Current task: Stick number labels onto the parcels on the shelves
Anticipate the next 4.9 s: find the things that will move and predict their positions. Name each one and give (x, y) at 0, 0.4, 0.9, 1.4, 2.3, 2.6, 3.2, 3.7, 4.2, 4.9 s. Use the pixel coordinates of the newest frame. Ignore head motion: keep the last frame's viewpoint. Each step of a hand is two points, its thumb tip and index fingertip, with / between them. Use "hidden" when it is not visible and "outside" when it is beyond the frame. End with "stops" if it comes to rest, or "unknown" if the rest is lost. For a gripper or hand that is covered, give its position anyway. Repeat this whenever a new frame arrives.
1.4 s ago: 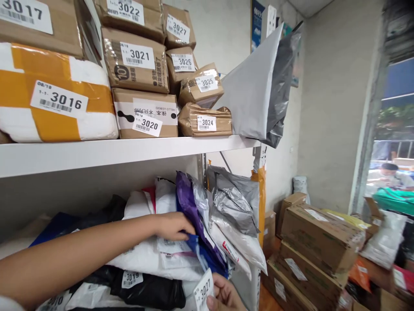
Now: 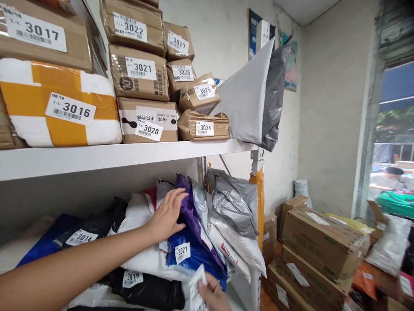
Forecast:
strip of white number labels: (197, 291) (186, 269) (180, 265) (189, 278) (190, 239) (190, 242) (199, 250) (225, 268) (217, 261) (217, 259)
pale grey plastic mailer: (202, 206) (202, 206) (202, 206) (202, 206) (201, 195) (200, 196) (199, 201) stops
white number label 3028: hidden (187, 230) (179, 229) (179, 234) (178, 234) (178, 234) (178, 234) (178, 234) (178, 234) hidden
left hand: (182, 226)/(188, 210) (180, 225)/(179, 232) (177, 226)/(179, 226) (178, 229)/(176, 225) (194, 200)/(191, 210) (193, 210)/(191, 209) (194, 212)/(194, 214) (201, 227)/(213, 229) (213, 225)/(210, 228) (218, 224)/(223, 221)
right hand: (204, 277)/(196, 272) (188, 231)/(184, 231) (181, 234)/(184, 244) (193, 271)/(190, 274) (197, 206)/(194, 216) (195, 208)/(196, 219) (197, 231)/(195, 234) (226, 251)/(221, 246) (221, 238)/(218, 233) (218, 226)/(218, 240)

